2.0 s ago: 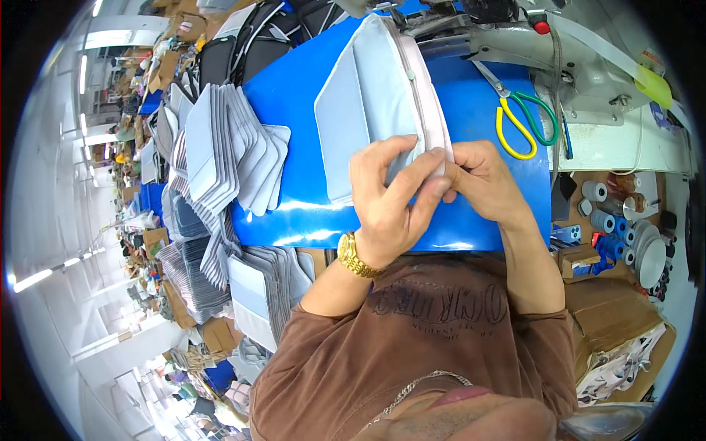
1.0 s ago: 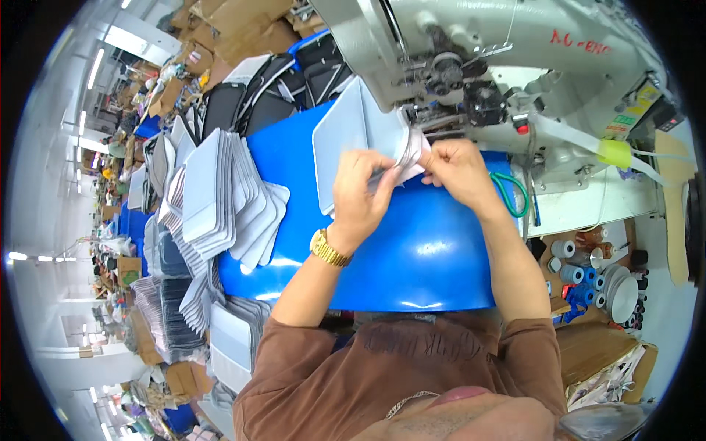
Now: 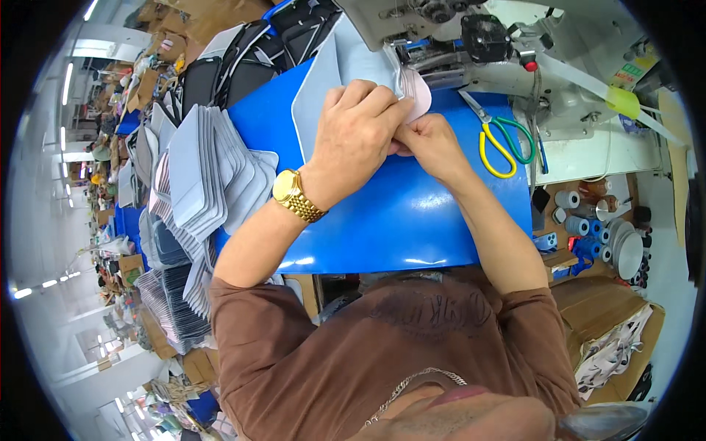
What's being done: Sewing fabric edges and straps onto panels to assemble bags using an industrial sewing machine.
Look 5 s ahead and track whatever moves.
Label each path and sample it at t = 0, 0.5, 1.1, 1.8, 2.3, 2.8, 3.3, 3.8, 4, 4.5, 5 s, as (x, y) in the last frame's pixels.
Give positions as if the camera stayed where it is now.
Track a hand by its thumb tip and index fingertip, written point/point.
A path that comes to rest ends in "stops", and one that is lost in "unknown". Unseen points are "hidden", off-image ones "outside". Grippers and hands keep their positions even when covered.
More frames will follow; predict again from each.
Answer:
light blue zippered pouch with pink edge: (347, 68) (347, 69) (376, 193) (417, 183) (403, 157) (398, 117) (387, 68) (375, 79) (372, 69) (367, 67) (342, 67)
left hand: (393, 128)/(410, 107) (400, 109)/(417, 88) (413, 86)/(408, 77) (401, 91)/(405, 72) (414, 253)/(443, 228) (424, 177)/(442, 160) (405, 110)/(418, 96) (382, 119)/(372, 113) (387, 112)/(391, 94) (386, 122)/(400, 99) (401, 91)/(409, 78)
right hand: (386, 124)/(387, 144) (387, 110)/(381, 131) (406, 105)/(403, 128) (417, 95)/(426, 99) (415, 114)/(408, 80) (422, 111)/(412, 90) (421, 103)/(409, 90) (403, 125)/(398, 113) (400, 127)/(387, 111) (383, 111)/(373, 132) (390, 99)/(376, 122)

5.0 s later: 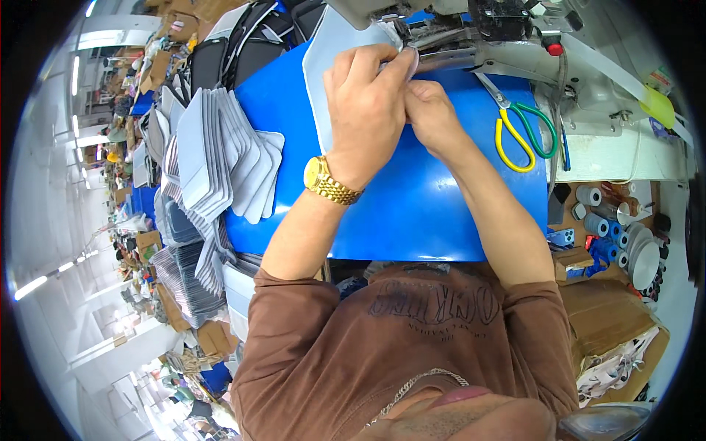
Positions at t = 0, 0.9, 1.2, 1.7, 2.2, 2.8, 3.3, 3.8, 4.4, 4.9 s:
light blue zippered pouch with pink edge: (336, 46) (377, 96) (373, 93) (348, 52) (359, 59) (354, 64) (326, 80) (407, 191) (417, 169) (420, 165)
left hand: (403, 72)/(412, 57) (430, 139)/(429, 107) (438, 152)/(429, 122) (418, 77)/(409, 65) (415, 107)/(401, 86) (398, 120)/(414, 95) (409, 68)/(412, 57) (408, 74)/(408, 59) (402, 64)/(401, 49) (402, 60)/(403, 44)
right hand: (394, 80)/(379, 105) (443, 144)/(467, 155) (436, 126)/(451, 149) (417, 73)/(430, 91) (396, 110)/(382, 121) (394, 108)/(376, 130) (394, 82)/(378, 101) (417, 73)/(421, 103) (506, 61)/(499, 83) (548, 66)/(530, 81)

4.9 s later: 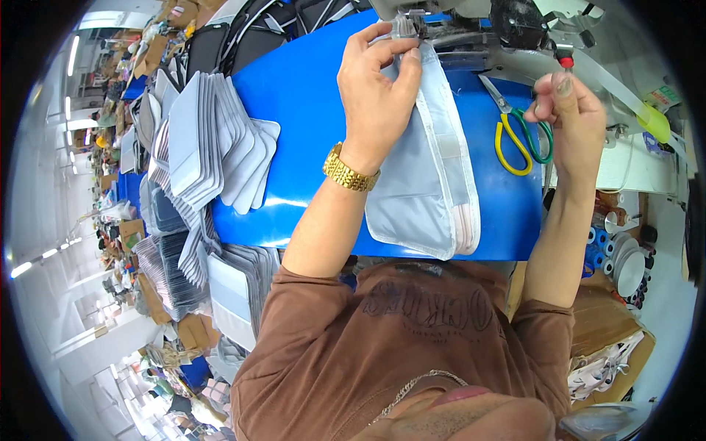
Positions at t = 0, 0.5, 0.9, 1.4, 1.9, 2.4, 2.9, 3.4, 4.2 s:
light blue zippered pouch with pink edge: (425, 160) (426, 149) (418, 142) (411, 120) (406, 93) (378, 65) (356, 65) (332, 80) (262, 132)
left hand: (416, 56)/(418, 41) (413, 48)/(412, 35) (424, 78)/(399, 91) (422, 82)/(407, 101) (417, 36)/(401, 60) (431, 57)/(410, 75) (400, 78)/(386, 93) (324, 120)/(324, 118) (198, 193)/(210, 196)
right hand: (556, 77)/(537, 88) (573, 67)/(556, 74) (446, 116)/(457, 135) (438, 82)/(445, 105) (553, 108)/(543, 116) unknown

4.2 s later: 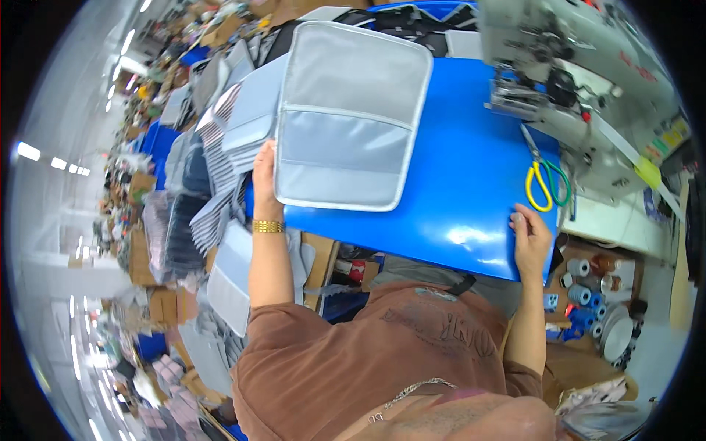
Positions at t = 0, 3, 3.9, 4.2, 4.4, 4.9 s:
pink zipper strip loop: hidden (452, 227) (471, 178) (454, 165) (452, 167) (443, 187)
left hand: (271, 142)/(281, 150) (394, 204)/(413, 196) (386, 139)/(377, 124) (346, 173)/(343, 162) (290, 168)/(286, 161) (274, 139)/(275, 132)

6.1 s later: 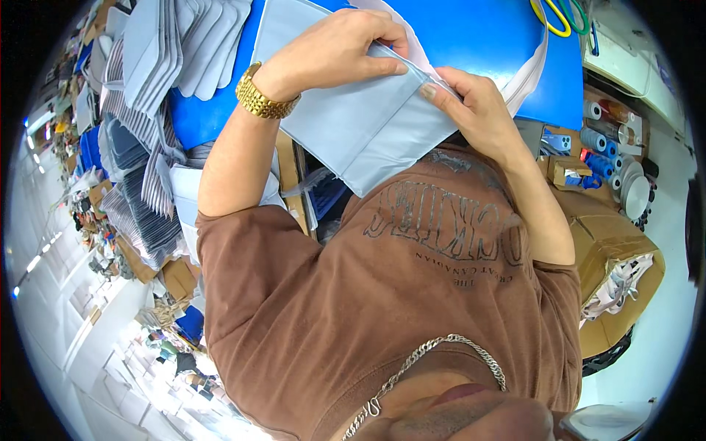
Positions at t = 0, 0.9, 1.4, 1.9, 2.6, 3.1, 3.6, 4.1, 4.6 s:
pink zipper strip loop: (463, 68) outside outside outside outside outside outside outside hidden
light blue fabric panel: (353, 110) (361, 54) outside outside outside hidden hidden outside hidden
left hand: (402, 67)/(400, 49) outside unknown
right hand: (422, 89)/(427, 89) (460, 53)/(458, 62) outside outside unknown

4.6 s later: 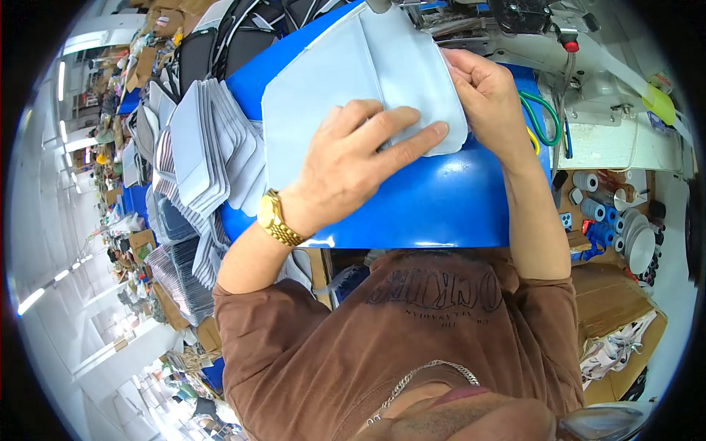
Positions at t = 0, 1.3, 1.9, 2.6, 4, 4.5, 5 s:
pink zipper strip loop: (452, 66) (444, 62) hidden hidden (449, 118) (462, 164) (436, 128)
light blue fabric panel: (359, 94) (405, 116) (390, 129) (353, 58) (383, 105) (384, 107) (364, 53)
left hand: (384, 147)/(437, 131) (471, 184)/(476, 112) (421, 239)/(460, 221) (371, 115)/(428, 97) (400, 189)/(427, 168) (389, 183)/(428, 161) (360, 106)/(420, 89)
right hand: (442, 65)/(425, 56) (444, 70)/(423, 47) (438, 68)/(417, 51) (436, 67)/(416, 52) (455, 139)/(449, 124) (466, 175)/(449, 165) (448, 107)/(438, 112)

